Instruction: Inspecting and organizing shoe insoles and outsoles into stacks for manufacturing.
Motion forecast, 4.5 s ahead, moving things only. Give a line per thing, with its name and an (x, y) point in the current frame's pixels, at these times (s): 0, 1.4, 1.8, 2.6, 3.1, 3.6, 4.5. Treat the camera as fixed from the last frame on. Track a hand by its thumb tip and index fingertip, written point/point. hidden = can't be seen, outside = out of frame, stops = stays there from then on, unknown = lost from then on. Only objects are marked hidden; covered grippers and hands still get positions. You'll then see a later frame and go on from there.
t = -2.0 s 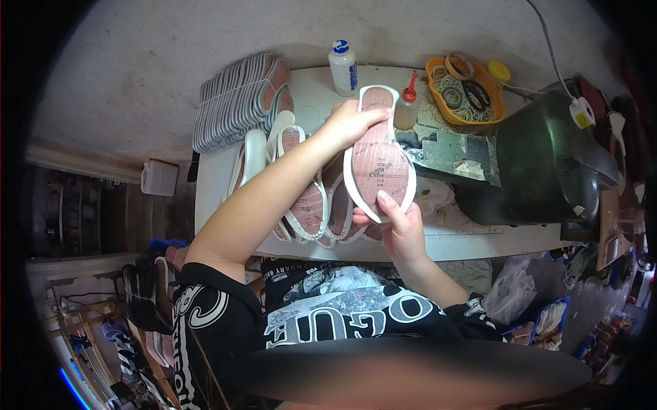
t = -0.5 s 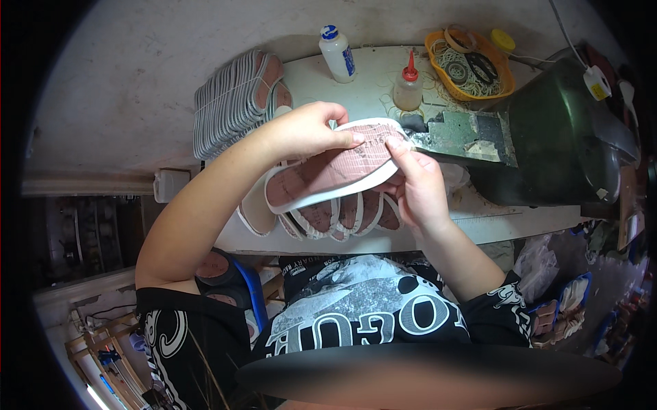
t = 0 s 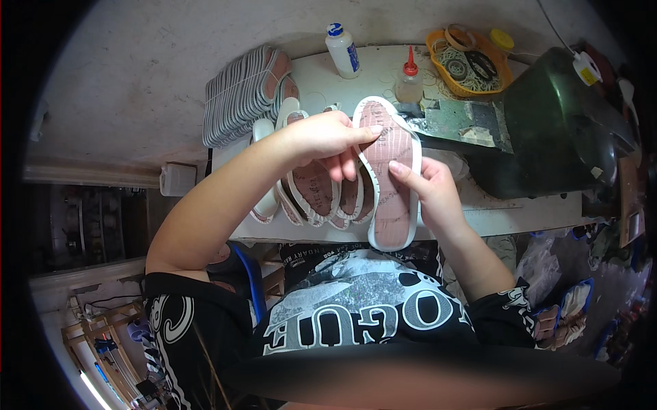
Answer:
pink insole with white edging: (390, 172) (378, 122) (374, 126) (347, 174) (399, 160) (346, 163) (327, 168)
left hand: (382, 135)/(360, 160) (378, 118)/(380, 94) (373, 116)/(361, 103) (374, 136)/(357, 153) (385, 117)/(361, 142) (284, 123)/(301, 134) (279, 205)/(243, 193)
right hand: (394, 166)/(386, 164) (382, 134)/(366, 136) (385, 134)/(365, 138) (393, 132)/(378, 143) (418, 191)/(407, 189) (368, 188)/(360, 178) (324, 183)/(334, 158)

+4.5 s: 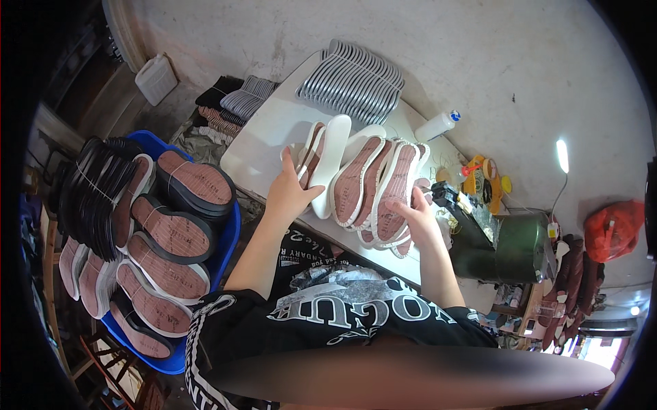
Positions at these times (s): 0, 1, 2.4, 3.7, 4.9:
pink insole with white edging: (395, 193) (364, 187) (356, 191) (355, 189) (345, 193)
left hand: (321, 189)/(284, 151) (314, 187)/(311, 166) (296, 145)/(296, 144) (290, 151)/(283, 144) (266, 169)/(274, 152)
right hand: (392, 202)/(398, 189) (358, 209)/(382, 191) (343, 210)/(378, 174) (321, 196)/(326, 169) (315, 203)/(321, 166)

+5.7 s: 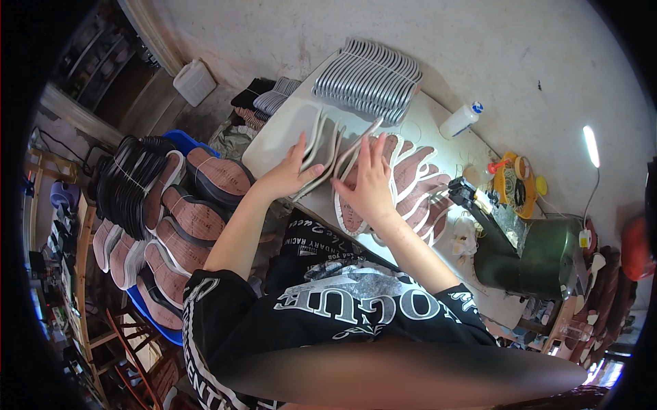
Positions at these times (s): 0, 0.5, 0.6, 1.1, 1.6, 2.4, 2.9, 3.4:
pink insole with white edging: (361, 189) (355, 188) (349, 187) (346, 181) (345, 180) hidden hidden hidden
stack of white-edged insoles: (320, 156) (309, 148) (312, 155) (301, 151) (316, 161) (326, 175) (327, 175) (316, 163)
left hand: (325, 171)/(306, 130) (310, 181)/(298, 141) (314, 190)/(303, 160) (307, 170)/(289, 153) (291, 159)/(288, 153) (326, 177)/(311, 147) (348, 165)/(323, 134) (324, 171)/(311, 129)
right hand: (336, 184)/(360, 147) (328, 187)/(345, 174) (323, 183)/(339, 172) (321, 172)/(333, 168) (328, 165)/(335, 169) (360, 204)/(385, 171) (354, 194)/(395, 162) (353, 186)/(378, 154)

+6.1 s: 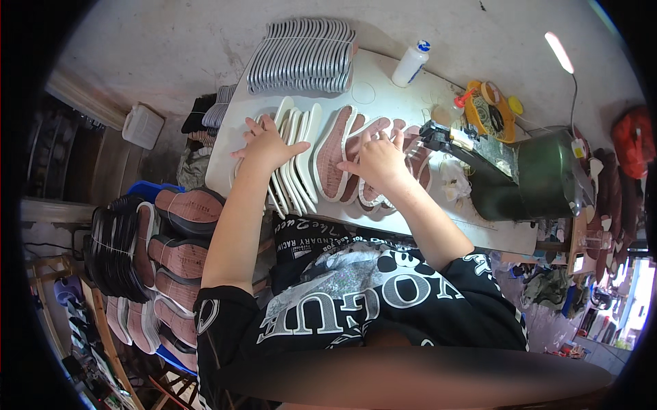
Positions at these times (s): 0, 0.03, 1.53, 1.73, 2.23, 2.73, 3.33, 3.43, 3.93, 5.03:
stack of white-edged insoles: (291, 159) (291, 158) (290, 163) (299, 159) (295, 160) (295, 160) (295, 160) (295, 160) (295, 160) (311, 162)
small bunch of white-edged insoles: (402, 167) (402, 167) (402, 167) (402, 167) (398, 166) (399, 159) (393, 145) (389, 143) (369, 145) (387, 153)
left hand: (307, 150)/(262, 118) (306, 150)/(261, 118) (291, 138)/(251, 116) (312, 130)/(294, 107) (357, 159)/(355, 156) (375, 148)/(360, 135) (391, 142)/(360, 135) (381, 139)/(354, 136) (353, 140)/(347, 140) (360, 156)/(337, 137)
right hand: (341, 168)/(369, 133) (339, 167)/(366, 131) (323, 165)/(339, 147) (314, 172)/(334, 150) (415, 185)/(425, 181) (396, 165)/(387, 160) (365, 152)/(364, 134) (365, 155)/(369, 133) (362, 177)/(364, 163) (375, 185)/(395, 151)

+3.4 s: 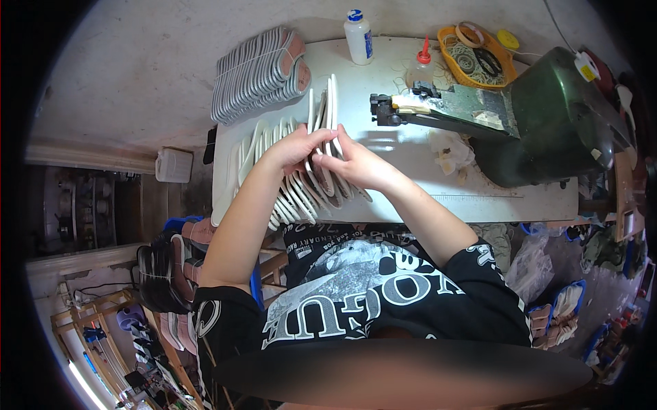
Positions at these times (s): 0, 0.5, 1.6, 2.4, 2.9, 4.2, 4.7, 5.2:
stack of white-edged insoles: (277, 172) (277, 172) (290, 170) (287, 173) (294, 174) (303, 175) (306, 180) (274, 157)
left hand: (336, 131)/(323, 133) (312, 141)/(316, 139) (331, 152)/(310, 138) (343, 158)/(330, 127) (248, 171)/(239, 171) (251, 178)/(242, 171) (261, 196)/(251, 172) (249, 198)/(230, 152)
right hand: (322, 153)/(332, 127) (338, 172)/(347, 155) (349, 178)/(362, 137) (334, 184)/(358, 145) (342, 179)/(361, 143) (336, 154)/(338, 154) (329, 164)/(332, 158) (314, 169)/(315, 138)

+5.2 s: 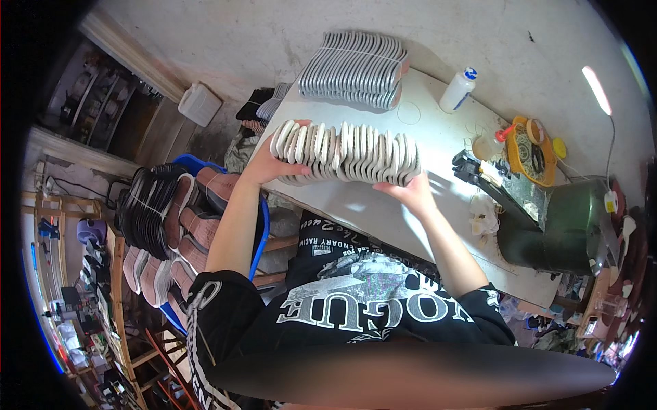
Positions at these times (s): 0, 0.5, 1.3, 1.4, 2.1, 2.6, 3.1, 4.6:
stack of white-edged insoles: (344, 152) (329, 183) (354, 174) (353, 170) (361, 169) (359, 174) (367, 217) (369, 221)
left hand: (308, 179)/(309, 125) (298, 179)/(285, 134) (323, 166)/(317, 155) (322, 168)/(314, 148) (329, 192)/(293, 143) (356, 149)/(332, 127) (391, 206)/(376, 169) (378, 167)/(375, 159)
right hand: (381, 182)/(392, 156) (375, 206)/(397, 157) (386, 177)/(398, 182) (381, 185)/(393, 180) (393, 195)/(405, 186) (377, 197)/(369, 196) (430, 227)/(415, 238) (397, 170)/(403, 166)

